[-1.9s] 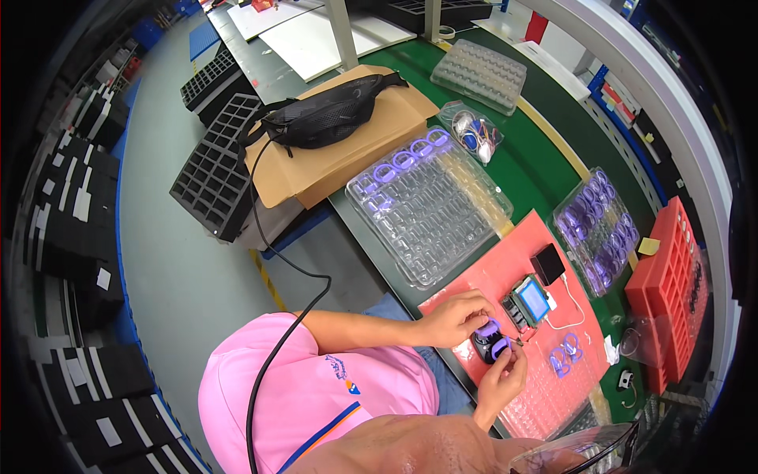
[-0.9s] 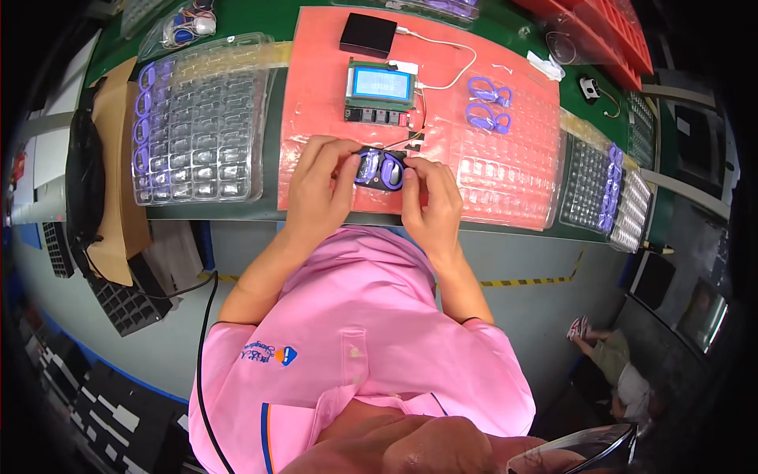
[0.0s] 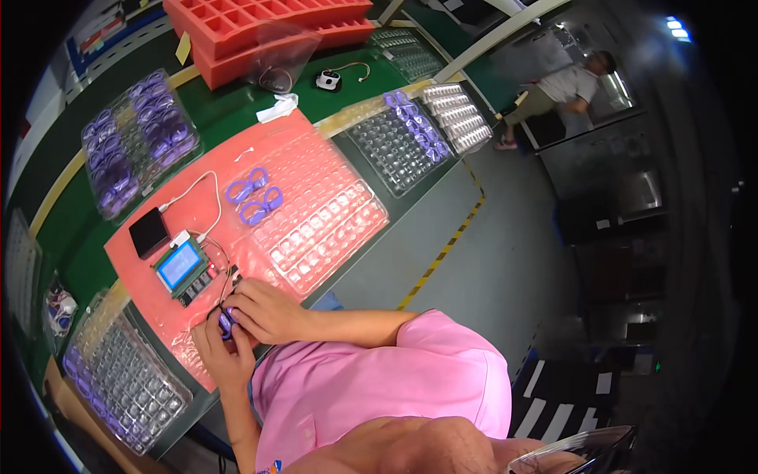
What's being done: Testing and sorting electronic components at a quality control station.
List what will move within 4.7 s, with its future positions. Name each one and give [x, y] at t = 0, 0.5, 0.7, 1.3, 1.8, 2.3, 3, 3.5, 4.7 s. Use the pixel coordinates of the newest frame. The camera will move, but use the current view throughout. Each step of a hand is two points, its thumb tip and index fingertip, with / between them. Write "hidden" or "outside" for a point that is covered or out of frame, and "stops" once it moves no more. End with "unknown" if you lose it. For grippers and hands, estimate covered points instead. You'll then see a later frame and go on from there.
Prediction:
purple ear-hook earbud: [224, 325] [233, 319] [232, 321] [234, 325] [243, 269] [270, 237] stops
purple ear-hook earbud: [229, 314] [237, 309] [236, 310] [245, 308] [283, 221] [281, 222] [288, 218] stops
purple ear-hook earbud: [98, 405] [98, 405] [98, 405] [98, 405] [98, 405] [98, 405] [98, 405] [116, 421] [173, 351]
purple ear-hook earbud: [437, 152] [437, 152] [437, 152] [437, 152] [437, 152] [437, 152] [437, 152] [448, 142] [237, 306]
left hand: [232, 324]/[218, 309] [247, 331]/[225, 308] [247, 330]/[223, 307] [243, 326]/[226, 312] [246, 281]/[237, 261] [271, 250]/[266, 228] [179, 272]/[166, 264] [105, 413]/[97, 412] [165, 365]/[159, 357]
right hand: [236, 315]/[230, 304] [244, 315]/[233, 301] [243, 313]/[232, 298] [243, 312]/[239, 299] [295, 225]/[286, 217] [293, 229]/[282, 221] [445, 147]/[444, 140] [451, 135]/[454, 129] [244, 291]/[235, 282]

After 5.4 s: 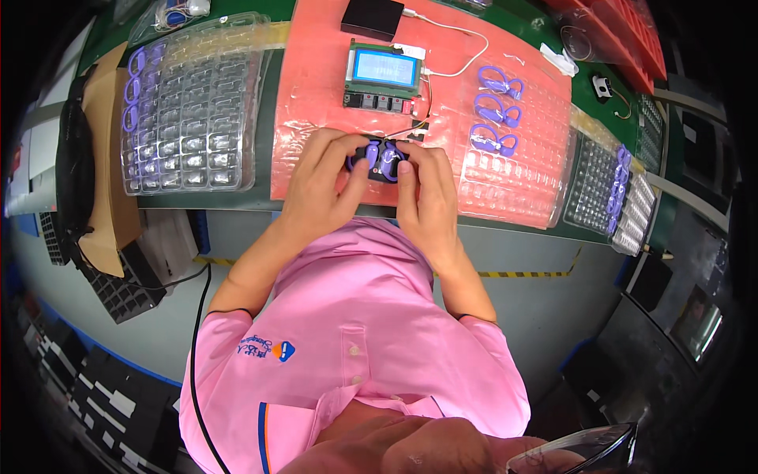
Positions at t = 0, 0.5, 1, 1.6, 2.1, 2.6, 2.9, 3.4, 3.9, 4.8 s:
purple ear-hook earbud: [368, 156] [366, 162] [367, 162] [369, 161] [368, 167] [427, 161] [480, 168] stops
purple ear-hook earbud: [391, 162] [388, 160] [387, 159] [386, 159] [395, 167] [502, 172] stops
purple ear-hook earbud: [614, 207] [614, 207] [614, 207] [614, 207] [614, 207] [614, 207] [614, 207] [614, 207] [606, 202] [612, 185]
left hand: [358, 163]/[361, 139] [366, 177]/[369, 147] [367, 178]/[369, 147] [367, 177]/[374, 144] [368, 175]/[373, 152] [409, 170]/[424, 152] [456, 176]/[477, 159] [455, 182]/[471, 165] [204, 88]/[205, 114] [126, 114]/[122, 110]
right hand: [404, 163]/[401, 146] [390, 165]/[392, 145] [387, 167]/[390, 147] [385, 166]/[388, 148] [382, 165]/[393, 152] [489, 182]/[502, 169] [489, 189]/[495, 173] [511, 194]/[518, 178] [615, 209]/[618, 204] [617, 184]/[622, 179]

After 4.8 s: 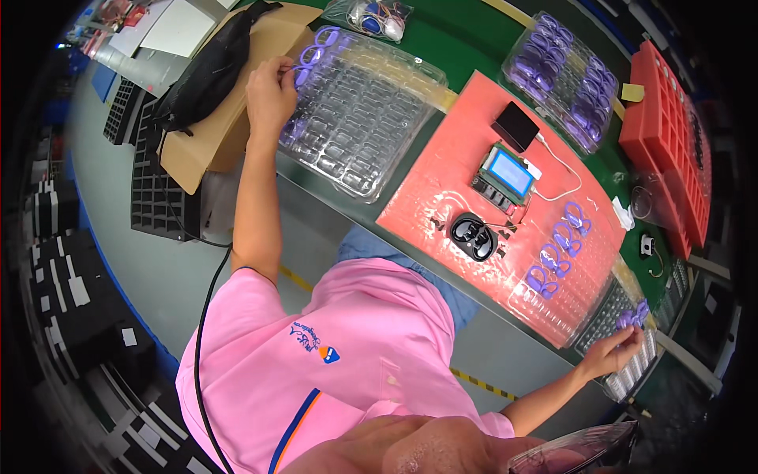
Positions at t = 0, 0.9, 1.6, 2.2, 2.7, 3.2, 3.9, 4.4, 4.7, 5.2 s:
purple ear-hook earbud: [297, 75] [473, 222] [469, 232] [467, 233] [467, 233] [467, 240] [518, 292] [525, 294] stops
purple ear-hook earbud: [625, 326] [481, 244] [482, 240] [480, 238] [480, 238] [482, 250] [535, 307] stops
left hand: [284, 70]/[283, 63] [454, 209]/[462, 204] [458, 241]/[470, 220] [456, 246]/[471, 223] [456, 246]/[473, 222] [455, 248]/[470, 229] [499, 293]/[517, 287] [504, 304]/[519, 299] [504, 288]/[511, 286] [346, 91]/[331, 113]
right hand: [630, 325]/[636, 322] [491, 250]/[497, 238] [483, 244]/[490, 230] [473, 244]/[484, 229] [470, 244]/[483, 230] [470, 244]/[485, 236] [523, 315]/[531, 308] [528, 321]/[539, 313] [606, 338]/[611, 336] [621, 327]/[628, 319]

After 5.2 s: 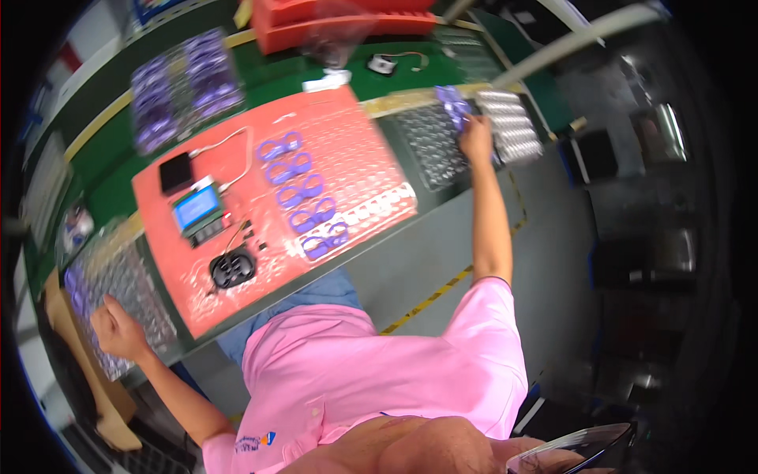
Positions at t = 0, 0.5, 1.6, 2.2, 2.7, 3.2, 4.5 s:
purple ear-hook earbud: [78, 299] [78, 299] [217, 273] [235, 269] [241, 273] [243, 272] [210, 260]
purple ear-hook earbud: [463, 122] [467, 107] [257, 258] [247, 261] [248, 260] [249, 260] [286, 201]
left hand: [106, 295]/[117, 315] [71, 309]/[74, 312] [202, 276]/[201, 266] [240, 279]/[226, 257] [251, 282]/[232, 257] [252, 283]/[233, 258] [217, 267]/[207, 249]
right hand: [465, 126]/[462, 114] [474, 106]/[478, 102] [269, 250]/[264, 238] [255, 257]/[246, 244] [254, 265]/[245, 249] [254, 266]/[245, 252] [290, 211]/[289, 193]

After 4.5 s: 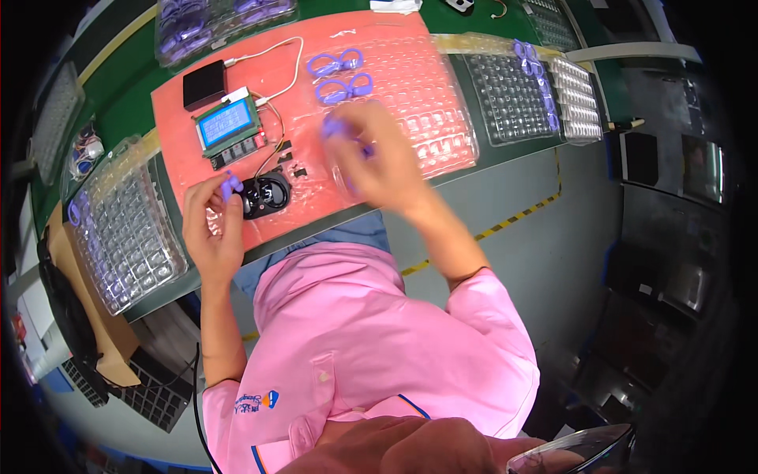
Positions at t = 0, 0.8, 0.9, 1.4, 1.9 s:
purple ear-hook earbud: [230, 186] [394, 46] [407, 45] [410, 54] [403, 51]
purple ear-hook earbud: [333, 127] [422, 51] stops
left hand: [237, 196]/[227, 175] [394, 50]/[401, 34] [404, 51]/[412, 35] [405, 68]/[415, 54] [338, 95]/[351, 83]
right hand: [336, 139]/[337, 117] [429, 58]/[425, 45] stops

